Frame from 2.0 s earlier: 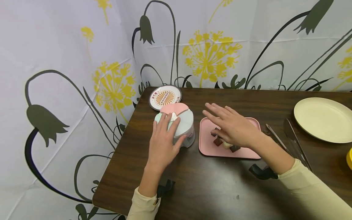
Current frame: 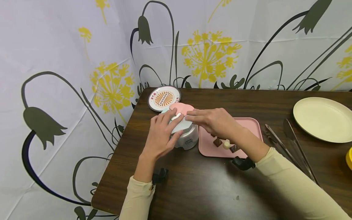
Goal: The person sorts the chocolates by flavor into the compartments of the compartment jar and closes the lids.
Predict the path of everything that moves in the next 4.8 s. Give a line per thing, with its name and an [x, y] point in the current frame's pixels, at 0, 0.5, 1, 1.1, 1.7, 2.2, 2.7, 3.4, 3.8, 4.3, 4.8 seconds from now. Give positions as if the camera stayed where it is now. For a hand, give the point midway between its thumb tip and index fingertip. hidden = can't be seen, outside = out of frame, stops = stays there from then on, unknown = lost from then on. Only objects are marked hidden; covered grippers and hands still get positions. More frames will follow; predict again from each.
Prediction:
left hand: [176, 123] [173, 120] stops
right hand: [184, 120] [185, 113] [186, 113] [185, 113] [186, 113] [203, 119] [234, 132] [283, 144] [285, 148] [286, 148] [278, 146]

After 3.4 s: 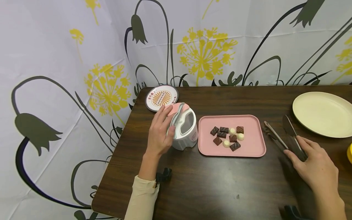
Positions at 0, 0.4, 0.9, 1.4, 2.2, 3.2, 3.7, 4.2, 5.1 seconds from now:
metal tongs: [293, 148] [293, 148] [293, 147] [287, 145] [266, 147] [268, 144] [261, 137] [231, 133] [216, 129]
round white chocolate: [240, 136] [240, 136] [240, 136] [240, 136] [240, 136] [241, 133] [231, 126] [201, 123] [188, 121]
right hand: [282, 142] [284, 145] [285, 145] [277, 143] [261, 148] [260, 144] [254, 138] [225, 132] [210, 129]

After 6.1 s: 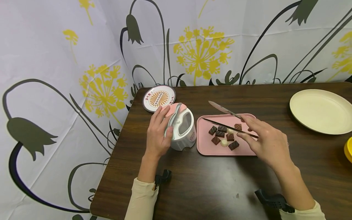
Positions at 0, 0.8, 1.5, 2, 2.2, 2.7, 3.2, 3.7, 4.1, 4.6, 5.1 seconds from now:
metal tongs: [241, 125] [254, 136] [254, 137] [253, 137] [253, 138] [255, 138] [256, 134] [244, 130] [224, 128] [212, 128] [213, 128]
round white chocolate: [230, 131] [230, 131] [230, 131] [230, 130] [231, 130] [232, 130] [231, 124] [217, 119] [197, 121] [185, 122] hidden
right hand: [231, 126] [245, 136] [244, 137] [243, 137] [244, 137] [245, 137] [247, 135] [237, 130] [219, 130] [207, 130] [208, 129]

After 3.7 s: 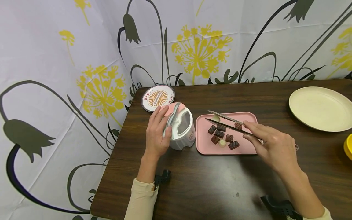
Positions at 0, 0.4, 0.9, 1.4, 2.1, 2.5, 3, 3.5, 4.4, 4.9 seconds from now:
metal tongs: [243, 129] [222, 128] [211, 128] [212, 128] [228, 131] [243, 146] [247, 149] [247, 149] [251, 143] [241, 135]
round white chocolate: [216, 119] [196, 120] [184, 121] hidden hidden hidden hidden hidden hidden hidden
round white chocolate: [222, 143] [222, 143] [222, 143] [222, 143] [222, 143] [222, 143] [222, 143] [223, 143] [223, 135] [213, 126]
right hand: [236, 129] [218, 129] [206, 129] [207, 128] [221, 133] [233, 145] [236, 148] [238, 147] [242, 143] [234, 135]

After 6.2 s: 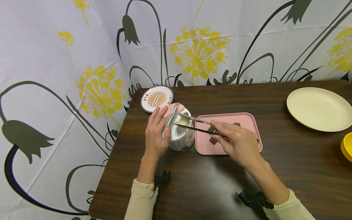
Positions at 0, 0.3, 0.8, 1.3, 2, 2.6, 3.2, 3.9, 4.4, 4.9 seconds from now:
metal tongs: [211, 128] [211, 127] [212, 125] [213, 125] [235, 128] [278, 137] [294, 144] [295, 146] [292, 147] [290, 147]
right hand: [205, 129] [205, 129] [205, 127] [206, 127] [226, 131] [268, 137] [285, 144] [284, 146] [279, 147] [277, 148]

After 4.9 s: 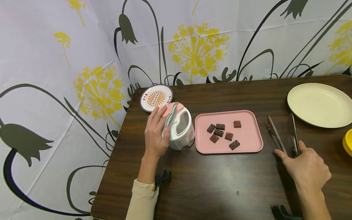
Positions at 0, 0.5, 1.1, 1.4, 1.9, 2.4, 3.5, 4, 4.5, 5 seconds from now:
left hand: [163, 120] [163, 120] [163, 120] [163, 120] [164, 121] [163, 120] [170, 123] [170, 124] unknown
right hand: [277, 146] [279, 144] [253, 130] [213, 127] [180, 117] [168, 118] [180, 125] stops

